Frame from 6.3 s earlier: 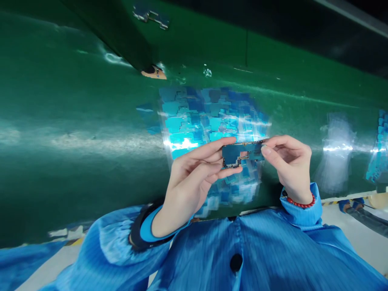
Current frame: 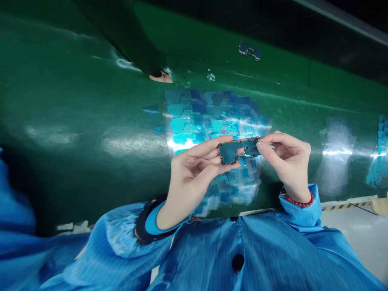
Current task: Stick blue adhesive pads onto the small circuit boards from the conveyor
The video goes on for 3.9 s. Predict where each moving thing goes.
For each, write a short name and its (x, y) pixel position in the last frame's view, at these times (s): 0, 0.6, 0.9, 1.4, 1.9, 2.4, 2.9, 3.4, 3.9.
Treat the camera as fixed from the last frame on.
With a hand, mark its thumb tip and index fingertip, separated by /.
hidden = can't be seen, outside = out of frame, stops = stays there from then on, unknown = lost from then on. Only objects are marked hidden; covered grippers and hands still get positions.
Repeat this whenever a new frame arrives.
blue adhesive pad: (239, 148) (239, 147) (239, 147) (238, 146) (238, 146) (239, 147) (238, 141) (241, 159) (236, 152)
left hand: (231, 161)/(233, 139) (233, 159)/(234, 138) (236, 155)/(234, 137) (235, 153)/(235, 137) (233, 154)/(232, 139) (233, 154)/(231, 139) (237, 151)/(233, 138) (252, 169)/(243, 164) (247, 160)/(240, 152)
right hand: (258, 147)/(259, 146) (257, 145)/(258, 145) (258, 147)/(258, 145) (257, 147)/(258, 145) (256, 147)/(259, 145) (264, 140)/(265, 139) (258, 145)/(256, 140) (254, 147)/(247, 143) (248, 165)/(246, 139)

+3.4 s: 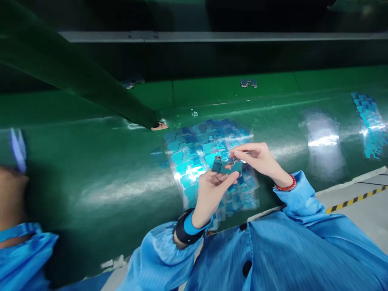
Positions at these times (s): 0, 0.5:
left hand: (239, 174)/(233, 172) (232, 168)/(227, 163)
right hand: (234, 155)/(230, 154) (235, 171)/(227, 152)

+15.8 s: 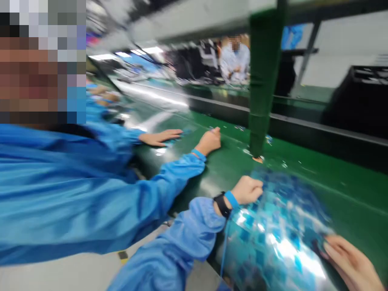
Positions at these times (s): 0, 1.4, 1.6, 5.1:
left hand: (259, 190)/(253, 195) (270, 221)/(277, 190) (270, 220)/(277, 190) unknown

